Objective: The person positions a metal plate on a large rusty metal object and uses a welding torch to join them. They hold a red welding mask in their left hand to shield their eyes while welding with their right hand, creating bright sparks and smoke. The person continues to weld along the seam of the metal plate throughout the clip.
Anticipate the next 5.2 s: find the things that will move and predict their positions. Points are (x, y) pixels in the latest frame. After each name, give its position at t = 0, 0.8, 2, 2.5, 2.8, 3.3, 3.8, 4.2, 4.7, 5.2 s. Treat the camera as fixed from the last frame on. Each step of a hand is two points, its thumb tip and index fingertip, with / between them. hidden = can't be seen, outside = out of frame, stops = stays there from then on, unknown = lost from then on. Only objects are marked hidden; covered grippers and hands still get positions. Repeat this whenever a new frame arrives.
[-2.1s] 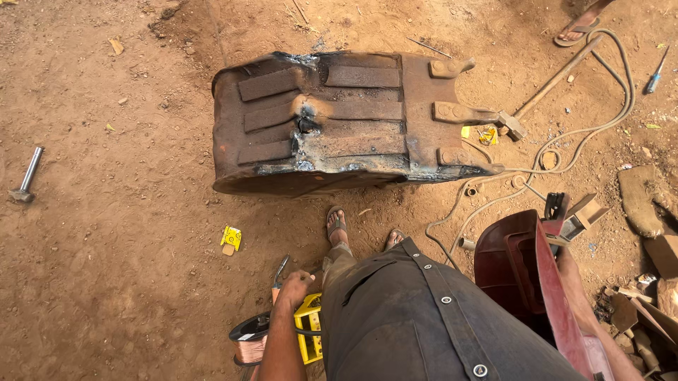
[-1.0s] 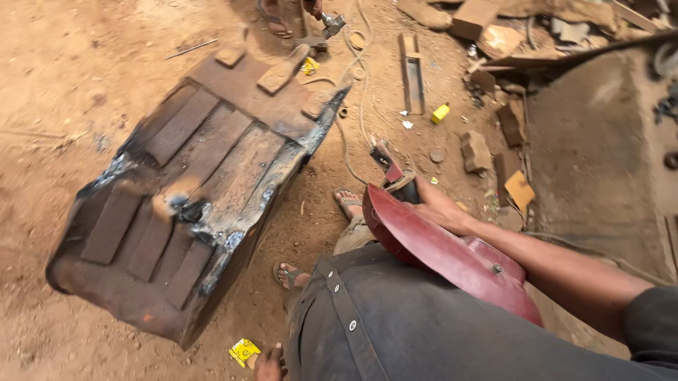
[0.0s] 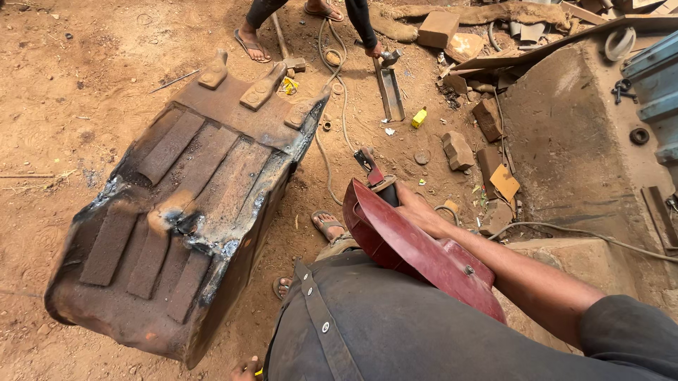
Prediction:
red welding mask: (420, 248) (421, 254) (421, 255) (422, 255) (423, 253) (421, 246) (422, 238) (420, 227) stops
welding electrode holder with rod: (375, 176) (378, 179) (379, 181) (378, 181) (378, 181) (373, 177) (371, 171) (368, 165) stops
left hand: (256, 346)/(256, 347) (256, 347)/(255, 348) (256, 348)/(257, 349) (256, 346)/(257, 346) (257, 346)/(259, 348) (260, 343)/(261, 346) (266, 338)/(267, 342) (268, 346)/(267, 349) (275, 350)/(274, 351) (276, 351)/(273, 353)
right hand: (377, 208)/(383, 181) (376, 212)/(378, 193) (380, 214)/(385, 191) (381, 218)/(389, 195) (380, 215)/(384, 194) (380, 209)/(379, 183) (378, 201)/(377, 166) (382, 196)/(379, 174) (378, 194)/(372, 172) (376, 193)/(372, 175)

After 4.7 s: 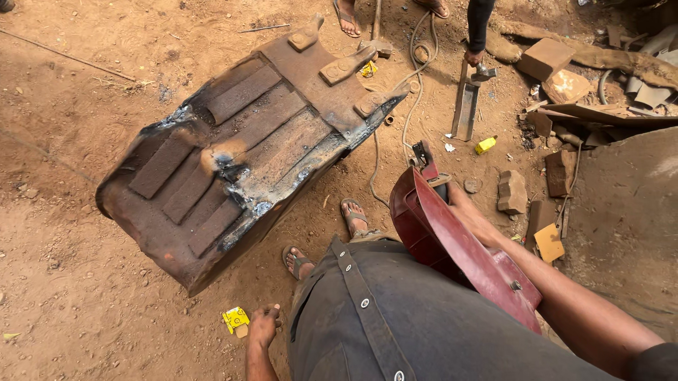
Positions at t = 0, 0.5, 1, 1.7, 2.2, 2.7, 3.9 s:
red welding mask: (462, 248) (464, 248) (463, 249) (463, 244) (463, 238) (471, 237) (503, 236)
welding electrode holder with rod: (430, 171) (431, 173) (430, 174) (435, 168) (433, 164) (441, 161) (500, 177)
left hand: (277, 305)/(274, 305) (277, 306)/(273, 307) (283, 291)/(283, 290) (329, 212)/(331, 211) (281, 298)/(272, 306) (304, 266)/(299, 267) (418, 0)/(401, 41)
right hand: (435, 205)/(436, 182) (434, 204)/(435, 185) (434, 206)/(436, 189) (440, 201)/(439, 178) (439, 197)/(438, 175) (448, 193)/(447, 180) (507, 205)/(510, 189)

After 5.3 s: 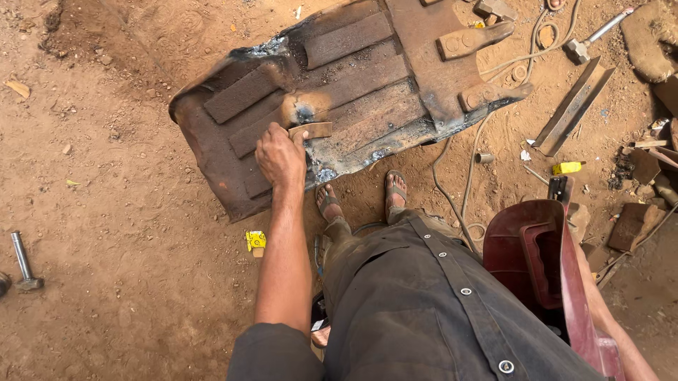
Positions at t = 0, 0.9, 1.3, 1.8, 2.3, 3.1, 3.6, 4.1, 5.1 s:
red welding mask: (551, 284) (557, 281) (556, 281) (561, 283) (567, 279) (566, 279) (565, 281) (566, 280) (576, 283)
welding electrode holder with rod: (560, 195) (563, 187) (563, 186) (569, 188) (577, 184) (578, 184) (574, 184) (578, 183) (619, 207)
left hand: (299, 135)/(279, 131) (288, 137)/(284, 140) (290, 138)/(286, 142) (276, 133)/(276, 132) (288, 130)/(279, 133) (286, 131)/(278, 137) (277, 130)/(274, 136) (283, 135)/(278, 140) (398, 167)/(385, 142)
right hand: (569, 243)/(582, 228) (575, 241)/(587, 226) (575, 241)/(586, 227) (575, 238)/(585, 224) (579, 239)/(590, 226) (580, 237)/(589, 226) (579, 235)/(587, 224) (575, 233)/(585, 222) (578, 228)/(592, 216)

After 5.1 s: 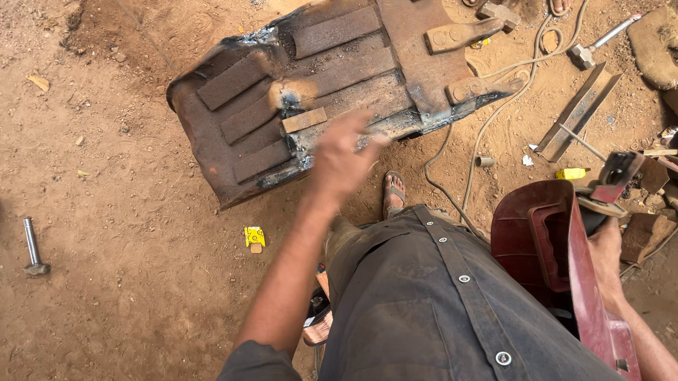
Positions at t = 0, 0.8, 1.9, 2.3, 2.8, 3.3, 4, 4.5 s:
red welding mask: (564, 271) (463, 315) outside outside (184, 365) (182, 365) (170, 361) (157, 368)
welding electrode holder with rod: (606, 193) (548, 276) (381, 304) (344, 295) (309, 274) (311, 272) (300, 252) (297, 231)
small rusty metal plate: (304, 121) (304, 121) (328, 113) (338, 109) stops
left hand: (381, 145)/(368, 121) outside (312, 107)/(320, 113) (320, 101)/(325, 104) (327, 98)/(336, 100) (323, 101)/(338, 102) (315, 96)/(339, 104) (318, 95)/(340, 99)
right hand: (565, 213)/(580, 204) (575, 264)/(593, 253) (346, 311)/(384, 293) (306, 296)/(354, 281) (269, 262)/(328, 263) (278, 257)/(321, 260) (254, 242)/(312, 248) (250, 226)/(311, 230)

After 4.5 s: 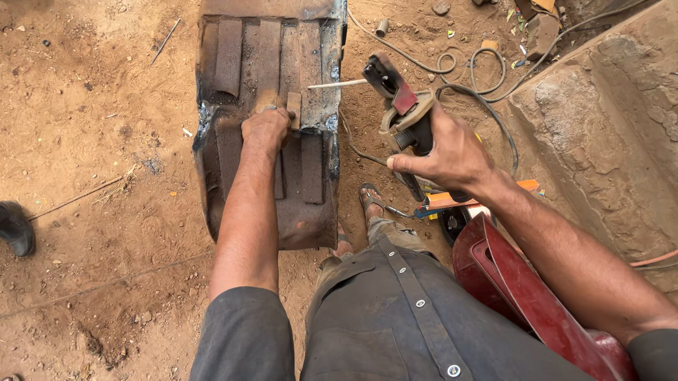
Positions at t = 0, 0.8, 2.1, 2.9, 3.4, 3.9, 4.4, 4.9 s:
red welding mask: (523, 293) (527, 296) (527, 299) (510, 284) (516, 290) (526, 298) (523, 294) (522, 293)
welding electrode holder with rod: (409, 116) (458, 114) (465, 129) (399, 98) (429, 93) (462, 131) (445, 131) (442, 131)
left hand: (274, 130)/(284, 115) (277, 133)/(284, 120) (278, 132)/(282, 117) (278, 131)/(289, 120) (279, 130)/(284, 123) (277, 120)/(289, 111) (277, 130)/(283, 114) (281, 116)/(282, 113)
right hand: (392, 164)/(410, 110) (445, 116)/(445, 114) (461, 122)/(453, 117) (384, 140)/(409, 98) (403, 125)/(423, 104) (443, 151)/(449, 125) (426, 156)/(433, 135) (423, 156)/(429, 132)

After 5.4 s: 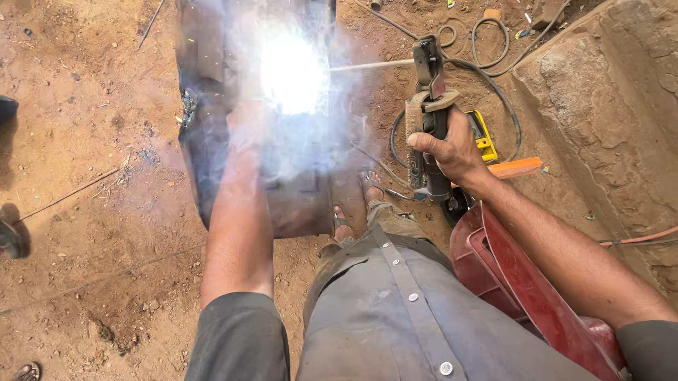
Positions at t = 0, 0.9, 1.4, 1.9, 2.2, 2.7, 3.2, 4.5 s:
red welding mask: (521, 286) (506, 262) (497, 263) (479, 270) (475, 274) (491, 301) (488, 275) (287, 223)
welding electrode holder with rod: (430, 114) (391, 93) (371, 93) (327, 98) (318, 100) (407, 97) (460, 116) (455, 263)
small rusty metal plate: hidden (274, 100) (268, 105) (260, 113) (255, 118) stops
left hand: (269, 109)/(270, 110) (275, 117)/(280, 117) (281, 120)/(283, 119) (285, 137)/(271, 101) (286, 138)/(288, 141) (313, 199)/(308, 201) (545, 370)/(560, 349) (235, 253)/(234, 240)
right hand: (413, 142)/(419, 113) (377, 146)/(394, 87) (358, 144)/(375, 84) (327, 153)/(345, 86) (321, 154)/(338, 87) (382, 146)/(407, 73) (424, 162)/(449, 106) (402, 281)/(435, 249)

